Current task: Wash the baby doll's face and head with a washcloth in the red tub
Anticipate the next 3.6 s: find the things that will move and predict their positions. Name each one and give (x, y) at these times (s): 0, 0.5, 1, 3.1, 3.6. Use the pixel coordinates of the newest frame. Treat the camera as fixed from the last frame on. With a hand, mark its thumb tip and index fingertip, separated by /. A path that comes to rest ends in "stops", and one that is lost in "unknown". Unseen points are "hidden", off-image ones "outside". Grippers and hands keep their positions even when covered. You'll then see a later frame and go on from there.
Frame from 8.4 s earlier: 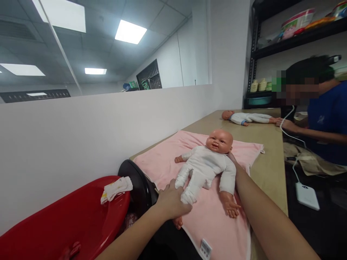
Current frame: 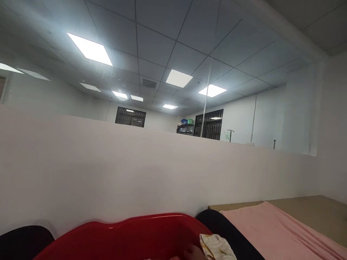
white washcloth with yellow print: (217, 248) (217, 248) (217, 248) (218, 250) (206, 251)

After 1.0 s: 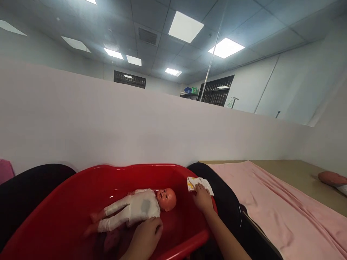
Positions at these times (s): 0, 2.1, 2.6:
white washcloth with yellow print: (200, 185) (200, 185) (191, 185)
right hand: (195, 195)/(195, 187) (193, 197)/(195, 186) (190, 193)/(187, 194)

